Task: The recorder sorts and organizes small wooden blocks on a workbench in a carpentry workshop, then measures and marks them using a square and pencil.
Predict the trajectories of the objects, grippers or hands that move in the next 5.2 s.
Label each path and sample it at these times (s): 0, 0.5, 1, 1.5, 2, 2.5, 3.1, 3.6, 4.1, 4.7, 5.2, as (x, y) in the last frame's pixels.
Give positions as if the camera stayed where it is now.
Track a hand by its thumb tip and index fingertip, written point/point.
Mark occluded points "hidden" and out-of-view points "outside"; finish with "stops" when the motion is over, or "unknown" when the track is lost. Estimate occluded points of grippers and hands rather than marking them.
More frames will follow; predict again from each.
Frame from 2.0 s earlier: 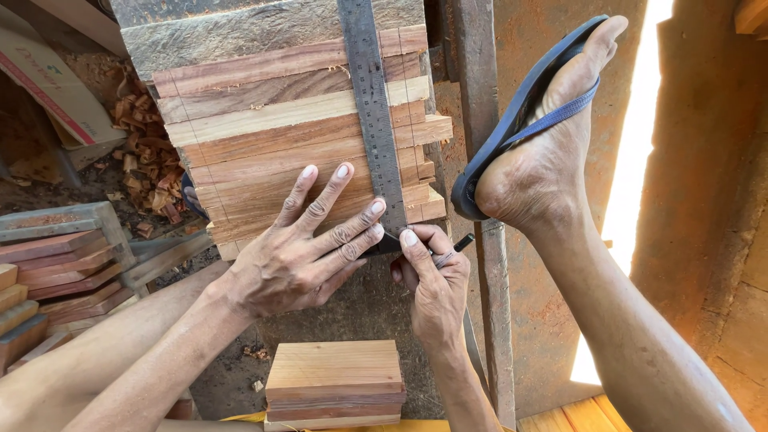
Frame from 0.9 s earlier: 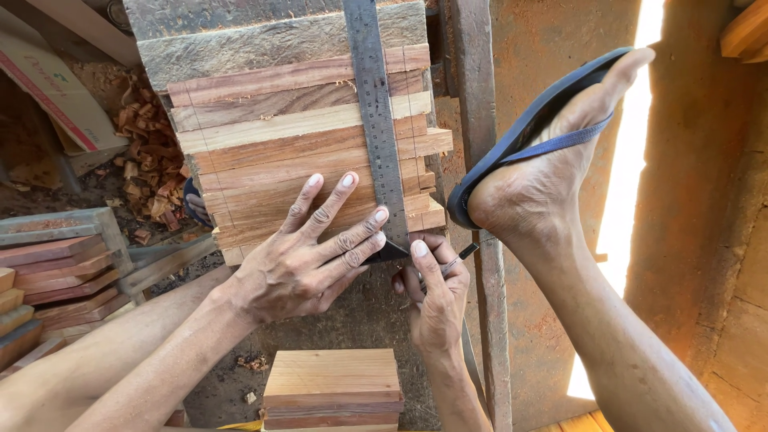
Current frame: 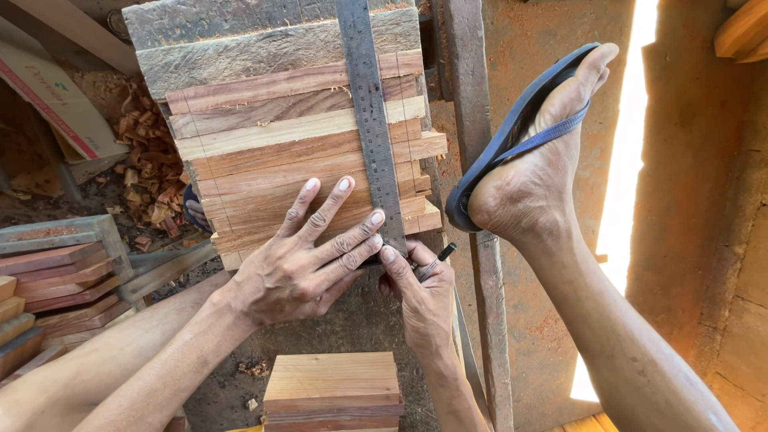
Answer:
steel try square with black handle: (377, 151) (453, 168) (536, 224) (402, 278) (343, 287) (345, 274) stops
black pencil: (434, 262) (505, 294) (568, 367) (530, 385) (431, 300) (462, 280) (459, 266) (445, 348) (432, 307) (460, 254) (452, 246)
light tan wooden plank: (331, 240) (331, 240) (331, 240) (331, 240) (331, 240) (331, 240) (330, 241) (325, 325) (324, 319) stops
left hand: (355, 275)/(380, 236) (371, 289)/(376, 230) (357, 262)/(380, 238) (289, 310)/(289, 300) (283, 330)/(276, 299) (246, 290)/(216, 265) (253, 299)/(223, 267) (233, 338)/(223, 332) (232, 324)/(215, 327) (243, 255)/(209, 225) (241, 252)/(217, 224)
right hand: (388, 253)/(380, 248) (451, 277)/(444, 272) (518, 335)/(506, 328) (481, 371)/(474, 354) (410, 312)/(420, 307) (433, 267)/(453, 232) (433, 250)/(440, 226) (418, 326)/(426, 326) (405, 302)/(416, 302) (430, 242)/(446, 211) (426, 221)/(428, 206)

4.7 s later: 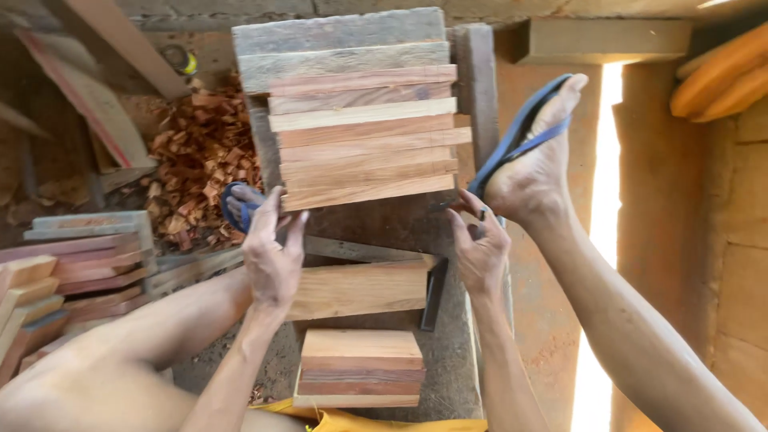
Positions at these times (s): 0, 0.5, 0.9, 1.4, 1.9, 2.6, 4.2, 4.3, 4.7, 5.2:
steel try square with black handle: (372, 253) (372, 253) (372, 253) (372, 253) (376, 252) (449, 266) hidden (665, 401) (619, 335) (619, 312)
black pencil: (479, 224) (474, 214) (478, 211) (455, 267) (444, 269) (534, 305) hidden outside outside outside
left hand: (305, 213)/(282, 186) (302, 212)/(288, 186) (305, 210)/(283, 184) (372, 216)/(368, 171) (363, 199)/(360, 143) (366, 203)/(364, 147) (364, 195)/(379, 153) stops
right hand: (455, 214)/(468, 190) (454, 194)/(455, 182) (456, 196)/(458, 182) (432, 277)/(456, 245) (427, 280)/(449, 260) (512, 311)/(508, 310) unknown

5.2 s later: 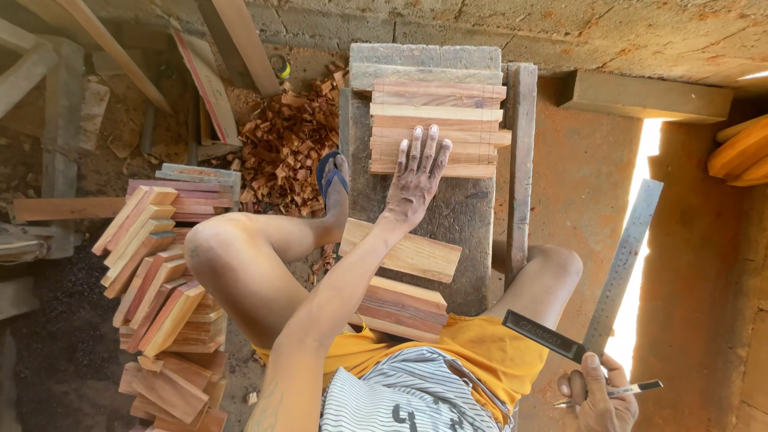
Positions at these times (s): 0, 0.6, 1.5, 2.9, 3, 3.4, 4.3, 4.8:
steel try square with black handle: (617, 282) (615, 275) (597, 284) (583, 273) (581, 267) (525, 263) (455, 253) (446, 243)
black pencil: (612, 392) (612, 386) (608, 394) (591, 380) (591, 378) (587, 363) (550, 264) (535, 252)
light tan wooden plank: (402, 251) (402, 251) (401, 251) (415, 232) (417, 231) stops
left hand: (426, 174)/(446, 139) (425, 171)/(443, 136) (351, 254)/(341, 227) (367, 222)/(360, 216) (366, 221)/(360, 212) (357, 232)/(362, 219) (351, 229)/(359, 218) (352, 228)/(359, 217)
right hand: (594, 357)/(589, 353) (593, 352)/(589, 348) (590, 359)/(587, 360) (567, 348)/(567, 344) (566, 347)/(566, 342) (574, 329)/(565, 334) (528, 259)/(521, 267) (514, 246)/(509, 257)

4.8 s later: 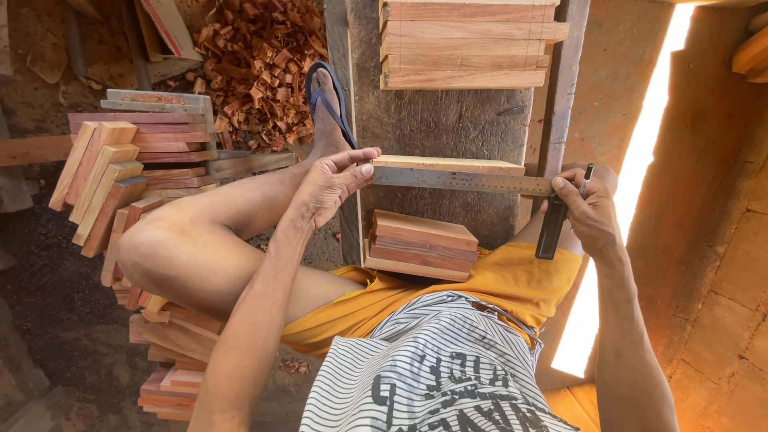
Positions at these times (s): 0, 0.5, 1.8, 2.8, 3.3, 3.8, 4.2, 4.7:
steel try square with black handle: (486, 182) (484, 182) hidden (543, 246) (611, 296) (628, 288) (616, 295) (692, 334)
black pencil: (584, 185) (581, 180) hidden (627, 259) (680, 354) (616, 346) (619, 346) (652, 367)
left hand: (367, 169)/(373, 154) (368, 168)/(374, 155) (353, 406)/(363, 394) (336, 373)/(371, 379) (343, 350)/(372, 359) stops

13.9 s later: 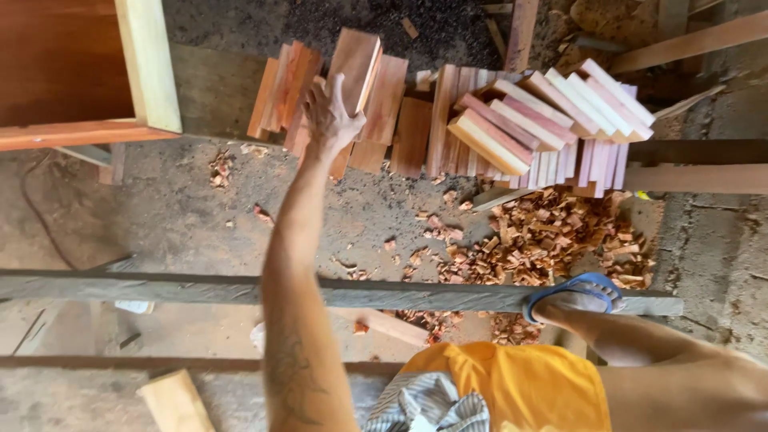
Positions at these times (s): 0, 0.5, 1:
left hand: (369, 112)/(349, 65) (455, 295)/(433, 258) (659, 387)/(691, 366)

